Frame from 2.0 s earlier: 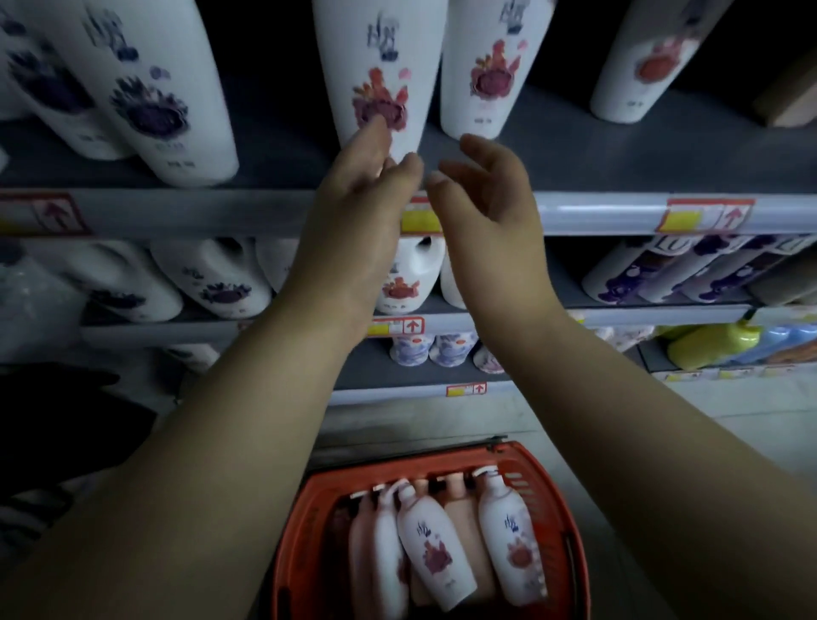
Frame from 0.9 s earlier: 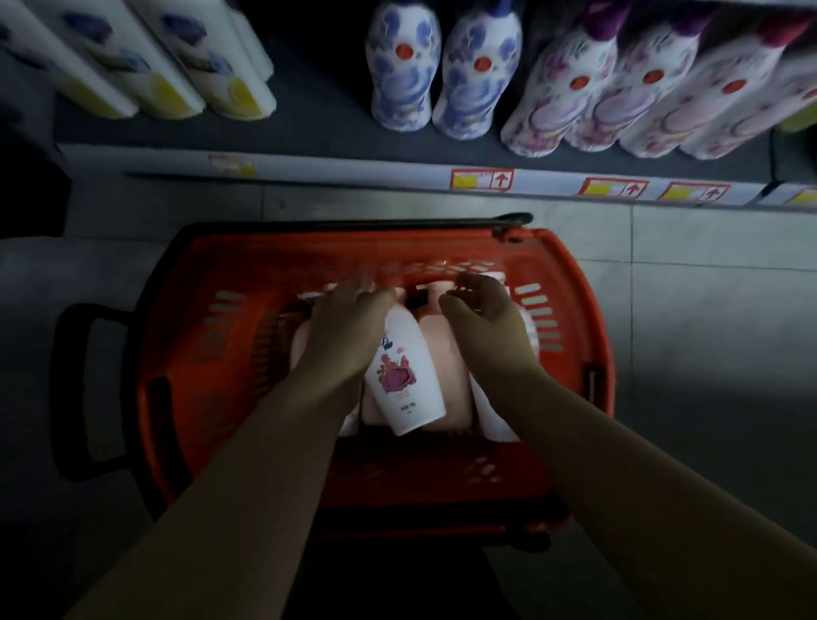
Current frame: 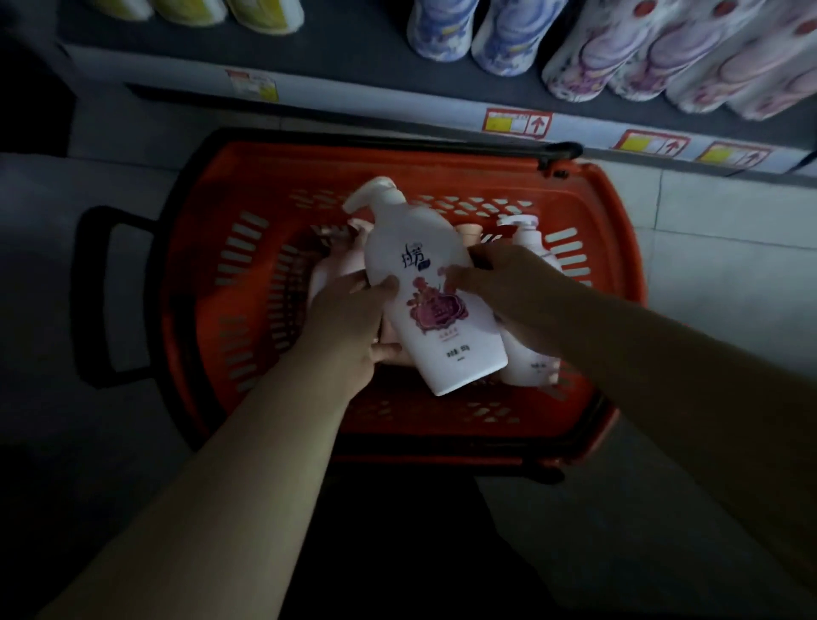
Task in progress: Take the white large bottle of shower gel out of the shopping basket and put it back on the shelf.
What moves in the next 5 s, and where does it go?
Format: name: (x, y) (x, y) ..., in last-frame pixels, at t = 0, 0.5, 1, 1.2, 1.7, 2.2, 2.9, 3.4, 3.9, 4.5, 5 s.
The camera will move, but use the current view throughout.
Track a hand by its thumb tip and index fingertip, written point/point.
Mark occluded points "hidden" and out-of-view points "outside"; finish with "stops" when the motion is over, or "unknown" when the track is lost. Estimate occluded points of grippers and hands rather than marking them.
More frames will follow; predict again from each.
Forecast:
white pump bottle with magenta rose label: (431, 294) (583, 39) hidden hidden hidden hidden hidden hidden hidden hidden hidden
white pump bottle with orange-red floral label: (530, 348) (530, 348) (530, 348) (530, 348) (530, 348) (530, 348) (530, 348) (530, 348) (530, 348) (530, 348) (526, 306)
left hand: (396, 274)/(392, 256) outside unknown
right hand: (440, 272)/(435, 272) outside/(592, 15) unknown

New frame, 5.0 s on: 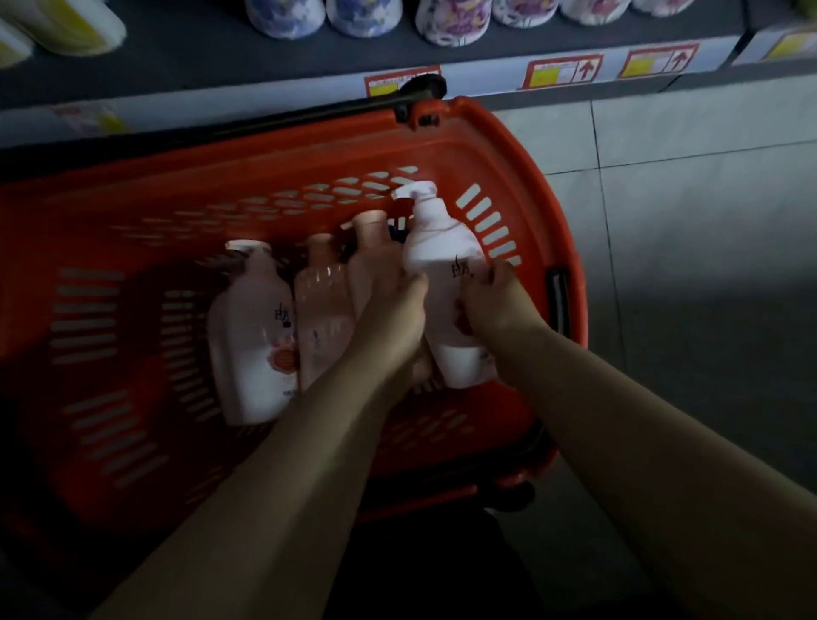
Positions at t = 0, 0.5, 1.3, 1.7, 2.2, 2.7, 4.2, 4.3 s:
white pump bottle with orange-red floral label: (449, 294) (432, 296) outside hidden hidden hidden hidden hidden
left hand: (426, 266)/(434, 268) (400, 262)/(400, 252) unknown
right hand: (465, 263)/(472, 269) (444, 269)/(444, 274) unknown

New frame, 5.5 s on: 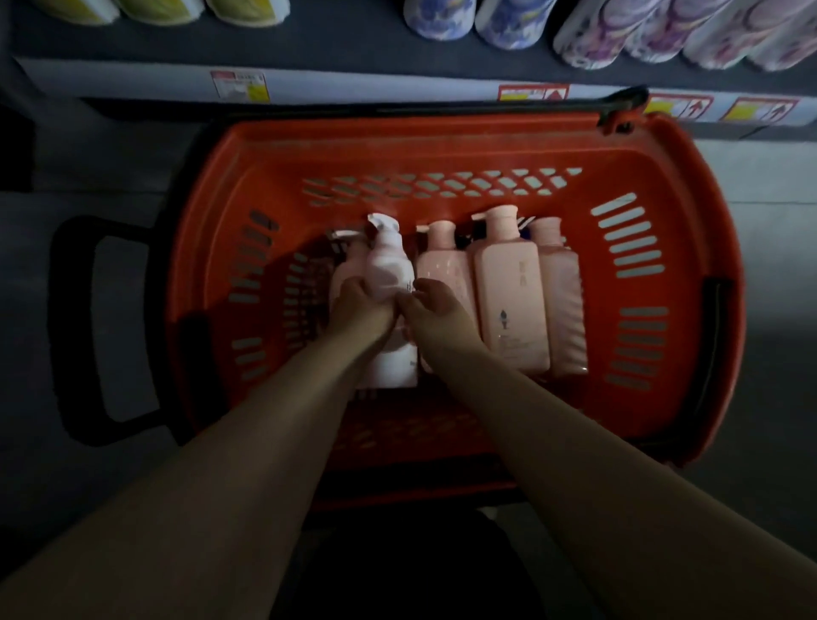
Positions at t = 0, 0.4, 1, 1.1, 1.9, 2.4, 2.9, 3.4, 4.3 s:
white pump bottle with orange-red floral label: (389, 307) (384, 313) (514, 213) (588, 160) hidden hidden hidden hidden hidden
left hand: (391, 290)/(366, 275) (394, 289)/(371, 284) (527, 185)/(513, 162) (603, 114)/(596, 72) unknown

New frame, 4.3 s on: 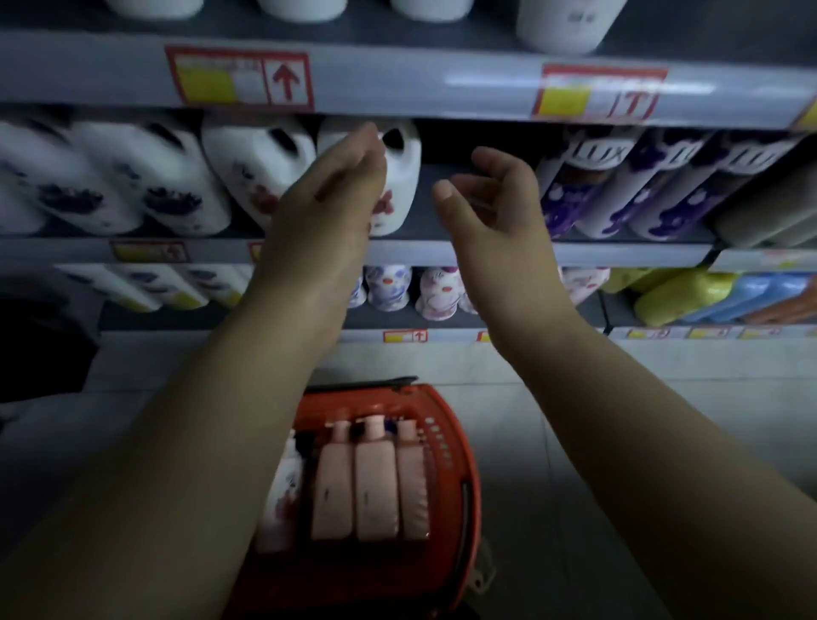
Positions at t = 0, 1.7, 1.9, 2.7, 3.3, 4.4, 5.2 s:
white pump bottle with magenta rose label: (281, 499) (277, 492) (279, 483) (251, 507) (322, 461) (798, 278) outside
left hand: (387, 157)/(389, 132) (253, 494)/(265, 483) (266, 473)/(255, 470) (232, 516)/(239, 501) (306, 468)/(315, 459) outside/(795, 268) outside
right hand: (436, 180)/(467, 152) (276, 496)/(276, 496) (269, 494)/(271, 496) (248, 506)/(234, 514) (324, 457)/(306, 467) outside outside

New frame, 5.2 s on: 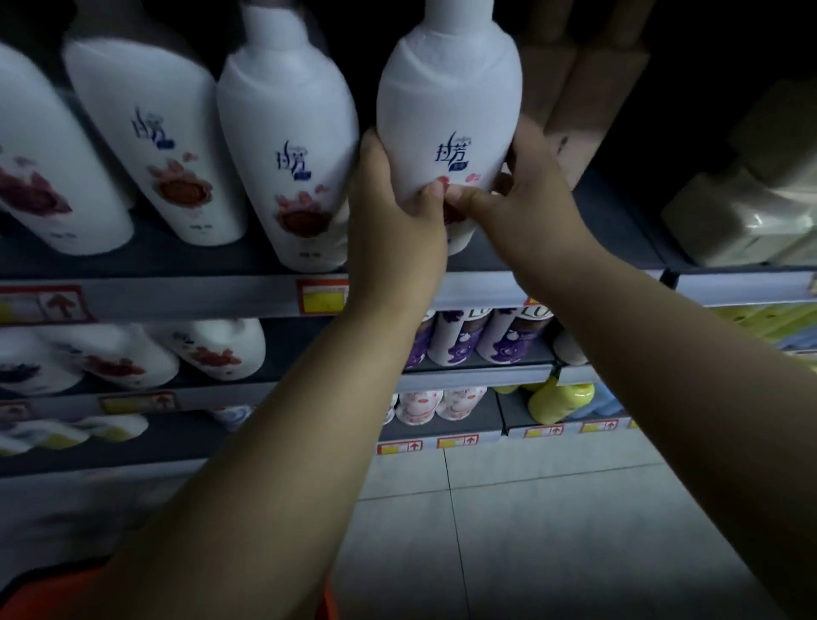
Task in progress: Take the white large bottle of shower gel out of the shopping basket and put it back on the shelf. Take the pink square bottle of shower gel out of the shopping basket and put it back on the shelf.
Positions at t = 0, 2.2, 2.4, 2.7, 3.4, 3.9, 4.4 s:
pink square pump bottle: outside outside outside outside outside (427, 519) (435, 532)
red shopping basket: (57, 598) (57, 598) outside outside (404, 557) stops

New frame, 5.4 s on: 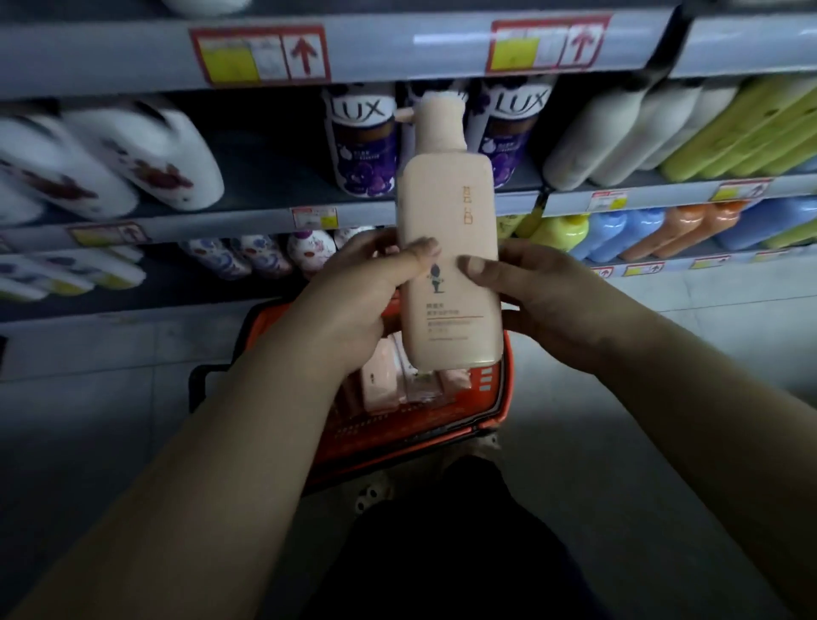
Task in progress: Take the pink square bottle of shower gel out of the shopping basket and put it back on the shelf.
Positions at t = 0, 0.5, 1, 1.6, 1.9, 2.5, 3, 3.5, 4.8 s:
pink square pump bottle: (448, 256) outside outside outside outside hidden hidden hidden hidden
pink square pump bottle: (457, 380) (457, 380) (457, 380) (457, 380) (457, 380) (457, 380) (457, 380) (443, 345) (459, 327)
left hand: (436, 244)/(430, 232) outside outside outside outside (437, 164)/(432, 116) (432, 291)/(435, 283) (438, 338)/(439, 337) (441, 299)/(441, 298)
right hand: (464, 264)/(447, 256) (522, 27)/outside outside outside outside (450, 188)/(467, 166) (449, 308)/(456, 299) (434, 341)/(452, 341) (457, 315)/(441, 317)

